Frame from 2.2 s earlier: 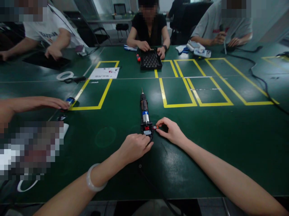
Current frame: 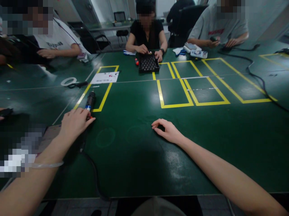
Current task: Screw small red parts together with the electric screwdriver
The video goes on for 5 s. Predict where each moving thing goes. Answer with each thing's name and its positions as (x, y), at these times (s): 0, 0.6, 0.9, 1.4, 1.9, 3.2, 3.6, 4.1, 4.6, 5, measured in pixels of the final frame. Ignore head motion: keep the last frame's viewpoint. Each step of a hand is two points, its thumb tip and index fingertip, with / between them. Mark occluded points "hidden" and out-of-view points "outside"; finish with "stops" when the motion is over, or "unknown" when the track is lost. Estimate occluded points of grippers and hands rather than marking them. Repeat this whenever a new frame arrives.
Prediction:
black electric screwdriver with blue label: (89, 106) (91, 106) (91, 106) (91, 106) (91, 106) (97, 108) (121, 109) (143, 114) (142, 113) (142, 109)
small red part: hidden (131, 113) (150, 123) (152, 127) (152, 127) (152, 128) (154, 125) (153, 127) (151, 129) hidden
left hand: (97, 117)/(87, 116) (131, 113)/(133, 113) (150, 124)/(151, 118) (152, 128)/(151, 126) (151, 130)/(151, 123) (109, 121)/(103, 128) (137, 125)/(131, 130) (152, 142)/(146, 144) (150, 140)/(143, 144) (154, 126)/(153, 125)

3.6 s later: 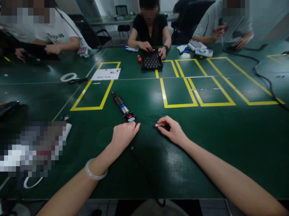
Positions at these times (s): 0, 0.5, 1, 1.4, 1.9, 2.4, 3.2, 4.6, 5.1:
black electric screwdriver with blue label: (123, 108) (147, 113) (147, 113) (146, 108) (127, 106) (99, 100) (94, 103) (97, 105) (97, 105)
small red part: (157, 125) (156, 127) (154, 129) hidden hidden hidden (93, 116) (158, 124) (157, 125)
left hand: (140, 125)/(133, 129) (155, 142)/(149, 145) (154, 141)/(145, 145) (157, 126)/(156, 124) (132, 123)/(131, 124) (103, 117)/(101, 116) (97, 117)/(90, 115) (157, 127)/(158, 122) (157, 128)/(158, 121)

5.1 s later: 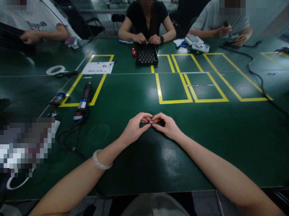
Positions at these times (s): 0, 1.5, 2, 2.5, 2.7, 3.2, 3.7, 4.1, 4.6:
black electric screwdriver with blue label: (84, 101) (110, 104) (138, 110) (139, 110) (139, 111) (140, 106) (129, 105) (100, 100) (85, 99)
left hand: (151, 124)/(152, 118) (129, 122)/(122, 127) (149, 138)/(142, 140) (150, 139)/(142, 141) (149, 139)/(142, 141) (152, 126)/(152, 120) (138, 123)/(137, 124) (110, 116)/(109, 116) (91, 114)/(85, 109)

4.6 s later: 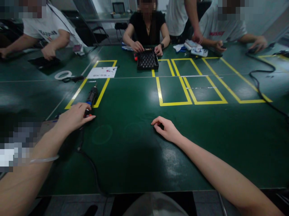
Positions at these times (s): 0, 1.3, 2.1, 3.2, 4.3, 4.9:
black electric screwdriver with blue label: (90, 101) (90, 104) (90, 104) (90, 104) (136, 110) (143, 111)
left hand: (95, 116)/(90, 110) (151, 128)/(150, 125) (150, 127)/(150, 126) (103, 117)/(103, 121) (148, 133)/(142, 135) (153, 139)/(148, 140)

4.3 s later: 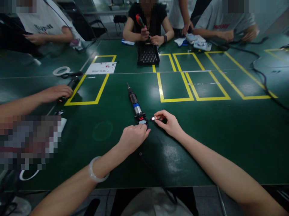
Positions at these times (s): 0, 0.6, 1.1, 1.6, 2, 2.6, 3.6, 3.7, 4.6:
black electric screwdriver with blue label: (136, 106) (144, 107) (144, 108) (145, 108) (144, 104) (120, 100) (87, 98) stops
small red part: (154, 119) (152, 121) (152, 121) (152, 122) (152, 121) hidden (92, 110) (92, 110) (146, 113)
left hand: (149, 130)/(143, 132) (154, 136)/(148, 137) (154, 135)/(148, 136) (154, 133)/(146, 133) (155, 121)/(154, 119) (127, 116)/(126, 114) (96, 112)/(86, 109) (96, 113)/(86, 109) (146, 115)/(148, 114)
right hand: (156, 120)/(154, 117) (155, 122)/(152, 120) (155, 123)/(154, 122) stops

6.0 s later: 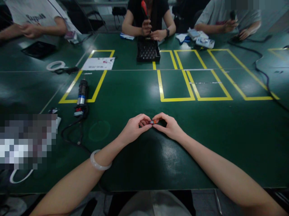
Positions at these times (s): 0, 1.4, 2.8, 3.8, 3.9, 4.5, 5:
black electric screwdriver with blue label: (82, 97) (80, 98) (141, 107) (140, 107) (139, 108) (142, 103) (126, 101)
left hand: (152, 125)/(152, 123) (86, 114)/(81, 117) (150, 137)/(144, 137) (151, 138)/(143, 140) (148, 133)/(142, 136) (155, 122)/(153, 120) (137, 118)/(137, 115)

